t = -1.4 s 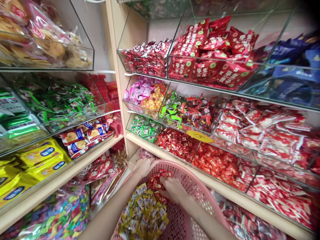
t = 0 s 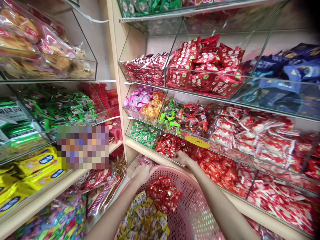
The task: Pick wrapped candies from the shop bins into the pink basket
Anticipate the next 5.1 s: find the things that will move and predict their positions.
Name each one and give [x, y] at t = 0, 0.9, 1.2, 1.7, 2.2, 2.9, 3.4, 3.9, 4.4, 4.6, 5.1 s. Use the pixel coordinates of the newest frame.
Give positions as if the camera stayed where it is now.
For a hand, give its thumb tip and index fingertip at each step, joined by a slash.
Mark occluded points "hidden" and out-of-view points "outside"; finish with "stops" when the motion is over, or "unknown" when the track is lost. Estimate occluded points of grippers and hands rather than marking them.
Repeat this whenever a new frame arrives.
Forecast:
red wrapped candies: hidden hidden [176, 153] [160, 186] hidden hidden hidden hidden hidden hidden hidden
red wrapped candies: hidden hidden hidden hidden hidden hidden hidden [179, 151] [162, 180] [160, 179] hidden
right hand: [174, 160]/[175, 162] [173, 159]/[176, 162] [173, 155]/[176, 157] [160, 188]/[161, 183] [160, 193]/[160, 183] [179, 159]/[176, 156] [179, 161]/[178, 159] [175, 157]/[179, 155] [163, 184]/[163, 178] [160, 179]/[162, 174] [172, 156]/[170, 152]

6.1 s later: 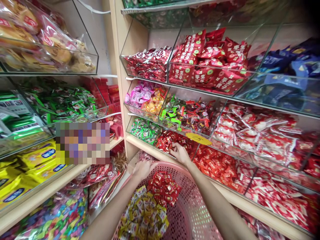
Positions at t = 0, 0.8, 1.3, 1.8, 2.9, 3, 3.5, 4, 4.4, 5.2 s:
red wrapped candies: [173, 148] [172, 174] hidden hidden hidden hidden hidden hidden hidden hidden
red wrapped candies: hidden hidden hidden [181, 147] [170, 184] [171, 185] [170, 187] hidden hidden hidden
right hand: [171, 150]/[172, 147] [171, 177]/[170, 172] [167, 168]/[167, 163] [179, 146]/[180, 146] [173, 188]/[173, 189] [174, 190]/[174, 192] [174, 192]/[171, 192] [171, 161]/[173, 165] [174, 153]/[174, 153] [172, 153]/[175, 154]

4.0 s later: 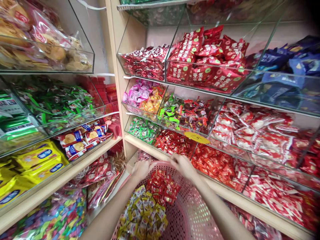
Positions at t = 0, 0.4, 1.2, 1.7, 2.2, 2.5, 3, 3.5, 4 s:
red wrapped candies: hidden hidden hidden [177, 150] [173, 182] [172, 182] [171, 182] hidden hidden
right hand: [170, 160]/[171, 164] [172, 152]/[173, 151] [171, 152]/[174, 153] [176, 151]/[175, 149] [170, 185]/[171, 183] [170, 186]/[172, 184] [172, 186]/[174, 183] [174, 153]/[174, 153] [171, 147]/[177, 142]

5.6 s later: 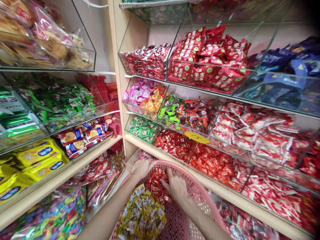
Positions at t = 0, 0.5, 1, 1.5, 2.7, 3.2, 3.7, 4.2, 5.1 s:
red wrapped candies: hidden hidden hidden hidden hidden hidden hidden [174, 145] [162, 172]
right hand: [163, 178]/[168, 170] [170, 156]/[174, 148] [174, 152]/[174, 140] [175, 148]/[176, 139] [167, 154]/[169, 152] [170, 146]/[172, 143] [170, 147]/[172, 143] [171, 145]/[175, 142] [158, 171]/[166, 165]

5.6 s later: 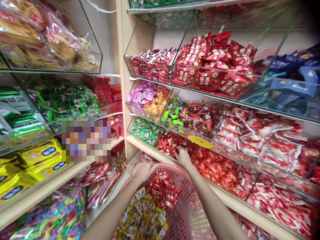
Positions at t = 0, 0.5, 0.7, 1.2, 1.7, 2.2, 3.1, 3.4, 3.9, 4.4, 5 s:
red wrapped candies: hidden [176, 151] [176, 151] [169, 161] [164, 175] hidden hidden hidden hidden hidden hidden
red wrapped candies: hidden hidden hidden hidden hidden hidden [176, 149] [177, 149] [182, 157] hidden hidden
right hand: [177, 152]/[176, 148] [175, 154]/[175, 149] [176, 152]/[175, 148] [172, 164]/[169, 158] [166, 176]/[163, 174] [171, 165]/[167, 163] [175, 152]/[175, 149] [175, 152]/[175, 148] [180, 156]/[178, 152] unknown

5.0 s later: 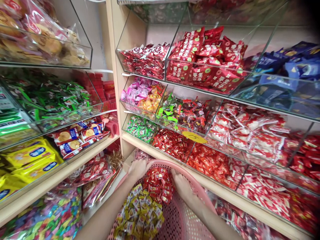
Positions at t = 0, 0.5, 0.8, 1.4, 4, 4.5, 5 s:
pink plastic basket: [165, 207] [165, 206] [164, 203] [163, 196] [165, 204] [164, 208] hidden
right hand: [179, 180]/[172, 172] [176, 153]/[173, 152] [177, 149]/[172, 149] [173, 153]/[170, 150] [179, 186]/[174, 181] [175, 182]/[173, 182] [173, 176]/[175, 179]

